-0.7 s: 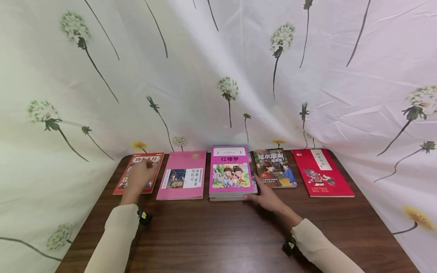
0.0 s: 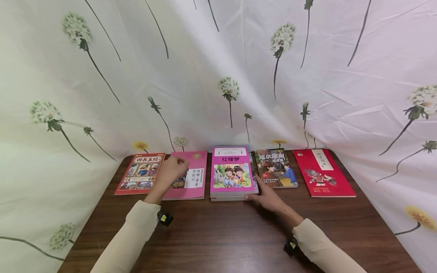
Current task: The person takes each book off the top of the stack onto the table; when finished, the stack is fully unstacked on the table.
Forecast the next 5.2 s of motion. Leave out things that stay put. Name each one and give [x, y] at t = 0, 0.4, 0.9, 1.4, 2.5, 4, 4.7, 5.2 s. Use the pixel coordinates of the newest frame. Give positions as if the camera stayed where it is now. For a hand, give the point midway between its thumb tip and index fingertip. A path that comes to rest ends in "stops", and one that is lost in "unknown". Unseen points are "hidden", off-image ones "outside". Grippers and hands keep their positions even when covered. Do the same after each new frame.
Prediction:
magenta book with two cartoon children: [232, 170] [232, 170] [232, 170] [231, 170] [225, 171] [178, 170] [154, 182] [137, 193]
left hand: [179, 163] [199, 167] [209, 178] [209, 177] [208, 162] [160, 162] [139, 171] [124, 183]

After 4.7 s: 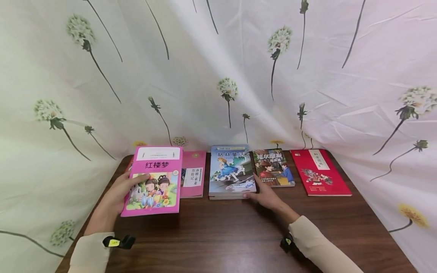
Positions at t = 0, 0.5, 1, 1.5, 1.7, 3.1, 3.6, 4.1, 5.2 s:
magenta book with two cartoon children: [154, 180] [137, 191] [124, 205] [114, 216] [113, 222] hidden [110, 238] stops
left hand: [139, 170] [124, 181] [110, 194] [105, 206] [102, 211] unknown

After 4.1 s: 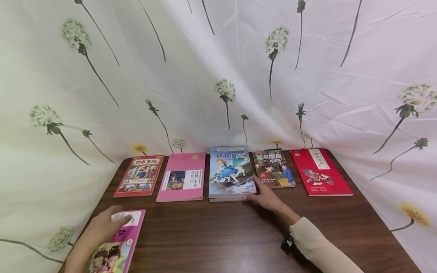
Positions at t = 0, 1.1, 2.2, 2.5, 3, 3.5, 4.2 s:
blue fairy-tale book with girl in blue dress: [231, 171] [231, 171] [230, 171] [227, 169] [224, 171] [222, 173] [210, 167]

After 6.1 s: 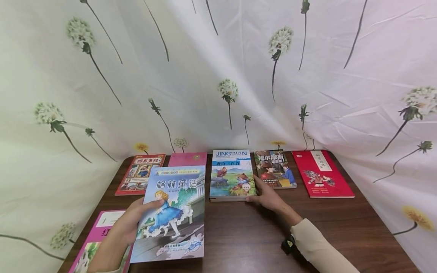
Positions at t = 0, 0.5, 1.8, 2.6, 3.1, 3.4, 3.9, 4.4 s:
blue fairy-tale book with girl in blue dress: [171, 212] [168, 229] hidden [173, 239] stops
left hand: [156, 197] [154, 216] unknown

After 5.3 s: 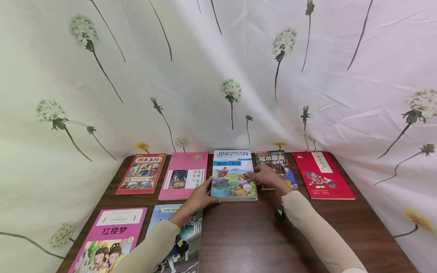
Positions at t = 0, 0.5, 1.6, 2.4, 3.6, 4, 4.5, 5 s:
white and blue JINGDIAN poetry book: [234, 174] [235, 173] [241, 171] [247, 174] [252, 198] [250, 214] [245, 232] [241, 240]
right hand: [240, 174] [241, 176] [246, 168] [253, 169] [263, 188] [259, 202] [255, 223] [253, 239]

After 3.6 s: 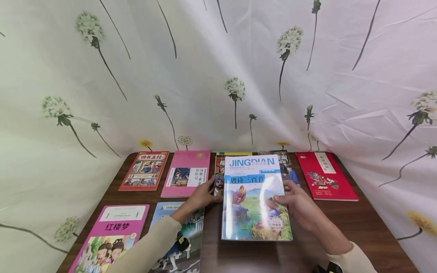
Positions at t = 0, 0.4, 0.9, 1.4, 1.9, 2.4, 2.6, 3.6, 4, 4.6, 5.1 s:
white and blue JINGDIAN poetry book: [255, 197] [253, 213] [248, 231] [243, 238] [239, 240] stops
red-brown Sherlock Holmes comic book: [219, 174] [219, 174] [219, 174] [219, 174] [219, 174] [219, 174] [219, 174] [219, 174] [219, 174] [238, 181] [238, 179]
right hand: [265, 187] [262, 201] [257, 222] [255, 238] [250, 235] [250, 235] [251, 234] [249, 178] [241, 167] [234, 173] [234, 173]

